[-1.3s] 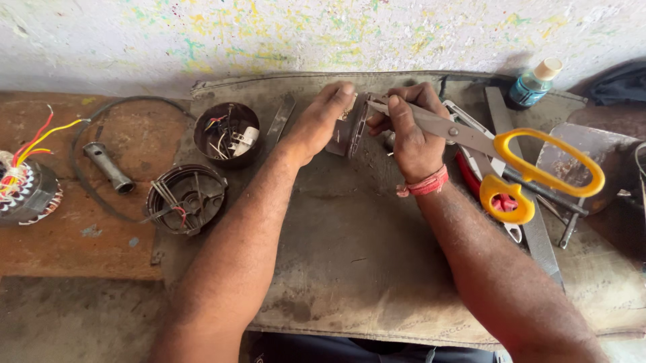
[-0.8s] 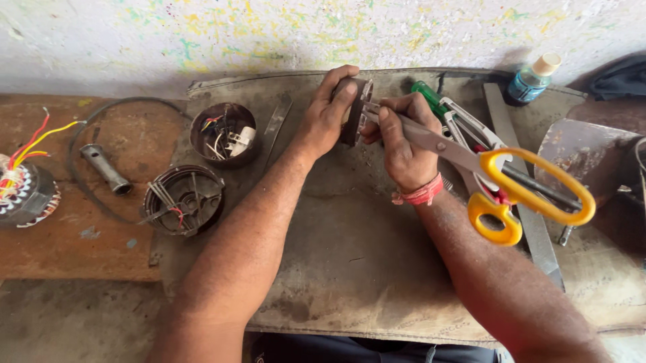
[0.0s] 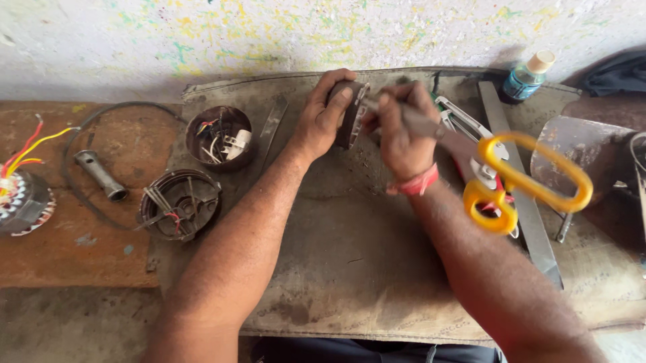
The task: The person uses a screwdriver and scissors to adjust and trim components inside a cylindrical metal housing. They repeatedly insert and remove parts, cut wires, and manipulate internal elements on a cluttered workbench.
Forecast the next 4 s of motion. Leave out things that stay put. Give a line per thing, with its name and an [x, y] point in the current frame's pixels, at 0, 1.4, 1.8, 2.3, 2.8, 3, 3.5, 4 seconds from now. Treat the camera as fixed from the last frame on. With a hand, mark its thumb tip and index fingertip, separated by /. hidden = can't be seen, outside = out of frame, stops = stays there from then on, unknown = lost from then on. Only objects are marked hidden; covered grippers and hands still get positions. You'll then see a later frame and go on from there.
yellow-handled scissors: [478, 156] [477, 162] [485, 145] [469, 164] [488, 118] [486, 121] [483, 126] [477, 148]
left hand: [350, 93]/[354, 79] [348, 93]/[354, 80] [339, 84]/[336, 76] [345, 93]/[353, 67] [348, 93]/[353, 74] stops
right hand: [386, 97]/[388, 102] [380, 103]/[381, 105] [391, 97]/[392, 100] [374, 115]/[373, 112] [393, 74]/[390, 81] [393, 76]/[390, 82] [391, 78]/[389, 82] [385, 94]/[385, 97]

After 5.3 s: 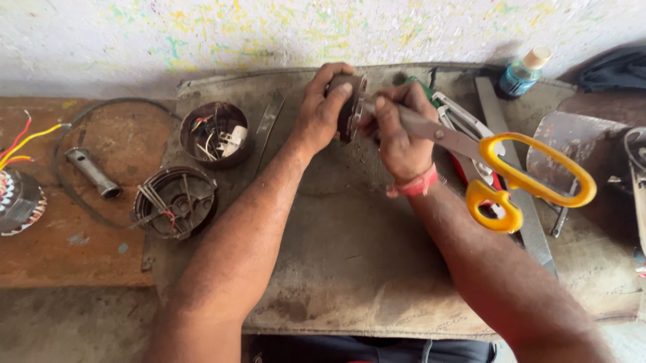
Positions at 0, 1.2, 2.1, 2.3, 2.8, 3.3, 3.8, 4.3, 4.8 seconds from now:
yellow-handled scissors: [476, 153] [483, 151] [468, 172] [479, 151] [466, 158] [479, 127] [478, 136] [482, 133] [493, 140]
left hand: [347, 92]/[352, 75] [349, 87]/[348, 72] [349, 87]/[351, 73] [350, 88]/[351, 72] [349, 90]/[350, 76] [350, 89]/[352, 75] [351, 90]/[352, 75] [352, 94]/[354, 71] [349, 92]/[346, 61]
right hand: [382, 101]/[383, 105] [388, 100]/[389, 102] [381, 110]/[382, 115] [385, 98]/[386, 103] [383, 94]/[384, 98] [389, 79]/[391, 82] [389, 80]/[389, 83] [395, 78]/[396, 81] [396, 97]/[395, 97]

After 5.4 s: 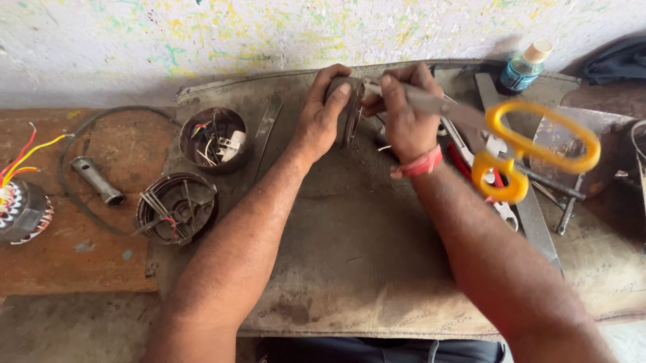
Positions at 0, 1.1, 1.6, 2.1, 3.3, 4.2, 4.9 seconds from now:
yellow-handled scissors: [480, 123] [486, 105] [509, 122] [510, 121] [494, 95] [484, 84] [515, 87]
dark brown cylindrical metal housing: [345, 110] [351, 117] [341, 117] [343, 107] [283, 98] stops
left hand: [344, 90]/[348, 75] [351, 98]/[354, 73] [331, 96]/[344, 70] [355, 100]/[344, 66] [375, 115]/[371, 127] [380, 123]/[378, 142] [312, 153]/[305, 135]
right hand: [386, 78]/[385, 82] [399, 73]/[397, 79] [421, 74]/[420, 83] [418, 77]/[417, 83] [402, 104]/[395, 103] [399, 119]/[391, 117] [424, 93]/[419, 93]

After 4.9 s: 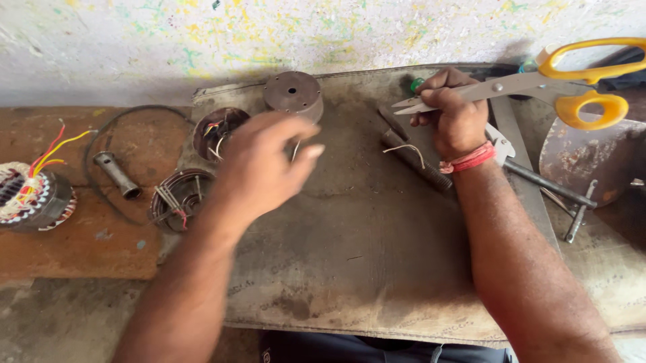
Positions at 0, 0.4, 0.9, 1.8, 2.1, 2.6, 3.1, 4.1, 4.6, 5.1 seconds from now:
yellow-handled scissors: [529, 86] [522, 88] [518, 85] [513, 83] [514, 85] [511, 89] [506, 89] [475, 97] [460, 111] [440, 128]
reddish-brown ribbed metal end cover: [182, 200] [191, 198] [252, 184] [297, 164] [292, 168] [300, 165] [314, 158] [356, 120] [360, 117] [353, 115]
bunch of long thin bolts: [168, 198] [197, 185] [237, 167] hidden hidden hidden hidden [307, 182] stops
left hand: [314, 152]/[308, 134] [235, 218]/[217, 204] [266, 219]/[262, 206] [268, 157]/[268, 151] [299, 191]/[258, 145] [323, 195]/[290, 131] [318, 167]/[302, 121] [367, 68]/[350, 74] [364, 100]/[374, 80] [351, 90]/[369, 81]
right hand: [433, 92]/[427, 92] [427, 93]/[421, 94] [421, 95]/[416, 95] [419, 95]/[414, 94] [418, 94]/[412, 94] [415, 97]/[409, 97] [411, 98]/[410, 98] [385, 116]/[384, 114] [386, 124]/[377, 114] [369, 146]/[369, 128]

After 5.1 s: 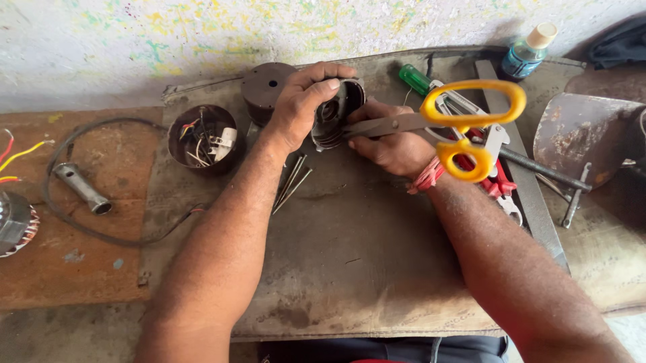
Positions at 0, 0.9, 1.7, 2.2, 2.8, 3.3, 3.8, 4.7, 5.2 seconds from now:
yellow-handled scissors: [424, 121] [404, 163] [426, 133] [404, 149] [405, 152] [440, 118] [420, 137] [398, 165] [432, 131]
reddish-brown ribbed metal end cover: [337, 112] [333, 117] [333, 118] [336, 119] [352, 110] [349, 111] [342, 116] [339, 119] [344, 116]
left hand: [333, 85]/[351, 75] [328, 93]/[346, 82] [334, 97]/[348, 83] [334, 99]/[347, 86] [344, 103]/[357, 62] [357, 89]/[348, 77] [346, 87]/[334, 81] [344, 88]/[330, 81] [341, 99]/[351, 82]
right hand: [354, 142]/[353, 124] [339, 147]/[336, 137] [350, 132]/[345, 127] [348, 135]/[347, 129] [363, 121]/[360, 110] [356, 127]/[349, 124] [355, 130]/[351, 125] [358, 126]/[357, 114] [344, 141]/[338, 138]

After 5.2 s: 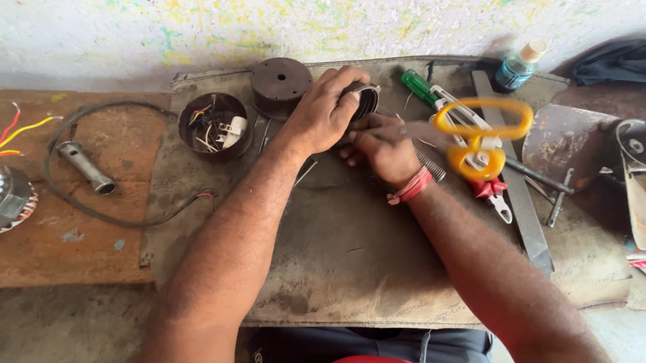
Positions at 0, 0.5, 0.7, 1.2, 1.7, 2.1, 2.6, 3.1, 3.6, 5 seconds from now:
yellow-handled scissors: [439, 130] [434, 120] [398, 160] [408, 160] [403, 159] [410, 144] [393, 166] [453, 151] [438, 139] [438, 134]
reddish-brown ribbed metal end cover: [355, 111] [356, 109] [356, 111] [348, 116] [346, 117] [345, 116] [342, 119] [349, 111] stops
left hand: [355, 94]/[364, 78] [352, 97]/[362, 81] [354, 97]/[364, 80] [351, 93]/[351, 83] [351, 92]/[350, 84] [352, 93]/[349, 84] [346, 95]/[340, 86] [338, 88]/[352, 59] [359, 82]/[350, 67] [362, 82]/[366, 69]
right hand: [354, 135]/[348, 132] [357, 128]/[354, 124] [359, 139]/[356, 132] [357, 130]/[356, 119] [359, 127]/[357, 119] [356, 128]/[355, 120] [362, 133]/[356, 120] [384, 117]/[380, 113] [373, 125]/[369, 122] [375, 123]/[371, 117]

